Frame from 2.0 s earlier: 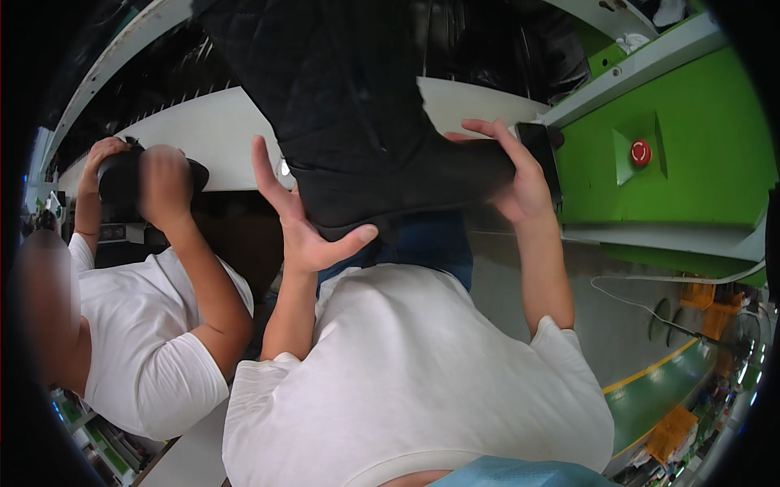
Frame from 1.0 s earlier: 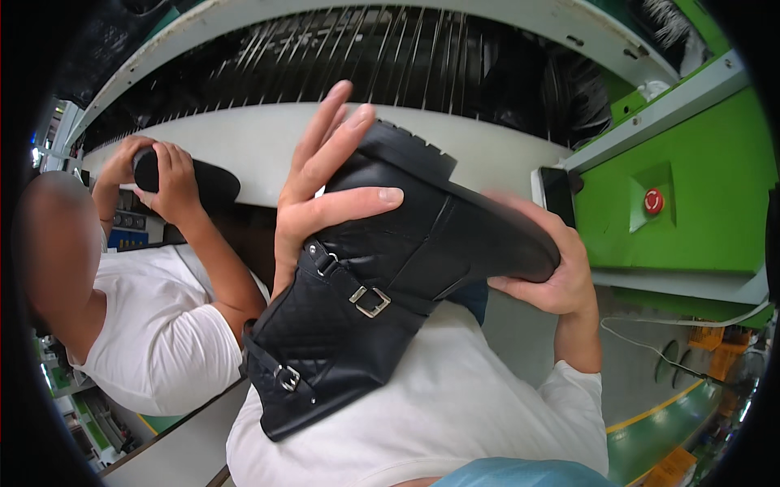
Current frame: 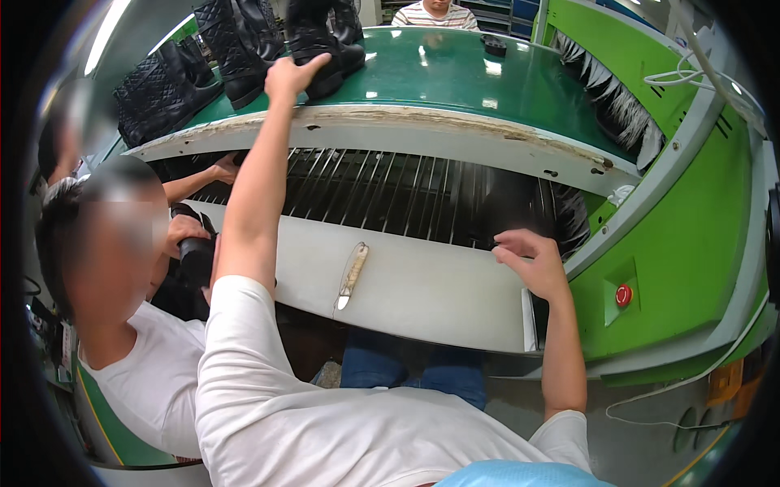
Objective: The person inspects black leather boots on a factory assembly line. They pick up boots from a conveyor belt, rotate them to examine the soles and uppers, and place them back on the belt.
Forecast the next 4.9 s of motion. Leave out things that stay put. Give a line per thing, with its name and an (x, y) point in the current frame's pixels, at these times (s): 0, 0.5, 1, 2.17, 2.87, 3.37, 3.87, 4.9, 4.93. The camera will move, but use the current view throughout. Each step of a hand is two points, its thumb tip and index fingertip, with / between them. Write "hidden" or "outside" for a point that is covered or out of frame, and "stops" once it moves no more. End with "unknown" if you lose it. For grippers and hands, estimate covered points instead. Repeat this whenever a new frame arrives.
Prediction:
black quilted leather boot with buckles: (322, 43) (295, 48) stops
black rubber sole: hidden hidden hidden hidden (507, 90) (501, 71) (491, 247) (432, 266) (432, 266)
left hand: (337, 63)/(302, 69) (397, 109)/(389, 101) (487, 277)/(485, 272) (496, 285)/(494, 283) (477, 257)/(478, 251) (208, 436)/(328, 466) outside (101, 323)/(45, 213) (92, 320)/(44, 221)
right hand: (499, 250)/(500, 236) (561, 114)/(562, 110) (599, 103)/(623, 105) (628, 103)/(645, 104) (520, 73)/(544, 81) (527, 77)/(546, 57) (507, 198)/(517, 172) (491, 253)/(483, 212) (489, 250)/(482, 210)

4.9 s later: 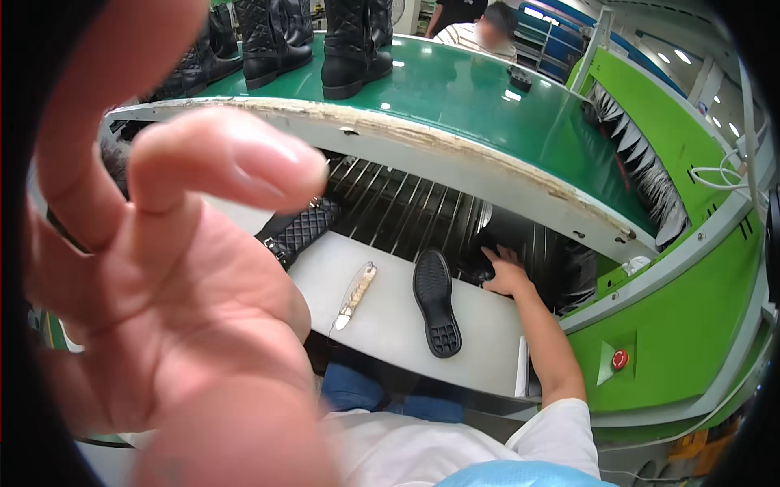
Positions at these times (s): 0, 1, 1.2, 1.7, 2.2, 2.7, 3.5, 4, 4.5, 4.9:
black leather boot upper with buckles: (497, 247) (489, 277) (471, 288) (541, 380) (495, 379) (489, 375) (499, 379) (507, 376) (501, 378) (501, 374)
right hand: (490, 291)/(489, 250) (539, 263)/(537, 247) (536, 291)/(533, 267) (557, 315)/(532, 304) (537, 328)/(485, 322) (517, 351)/(467, 339) (527, 347)/(474, 335) (540, 343)/(487, 331) (529, 342)/(475, 336) (529, 350)/(473, 344)

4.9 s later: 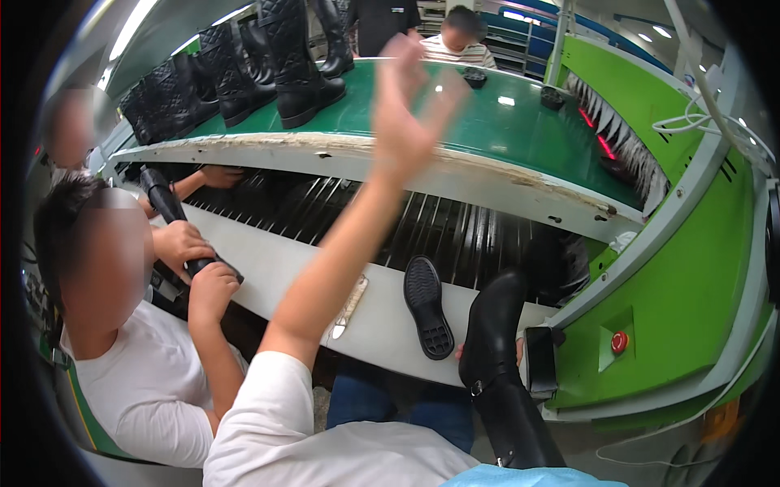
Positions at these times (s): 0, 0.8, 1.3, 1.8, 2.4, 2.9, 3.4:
black rubber sole: (428, 307) (428, 307) (428, 313) (424, 302) (418, 278) (431, 332) (430, 291)
black leather boot upper with buckles: (497, 371) (478, 397) (476, 396) (495, 379) (509, 381) (467, 405) (451, 407)
left hand: (460, 99)/(418, 48) (508, 309)/(508, 272) (453, 262)/(445, 248) (422, 252)/(416, 249) (422, 205)/(421, 180) (447, 281)/(453, 261) (450, 313)/(447, 268)
right hand: (523, 344)/(465, 344) (503, 353)/(462, 338) (503, 348)/(451, 342) (515, 333)/(459, 336) (526, 332)/(464, 341) (498, 357)/(436, 356) (477, 372)/(437, 358)

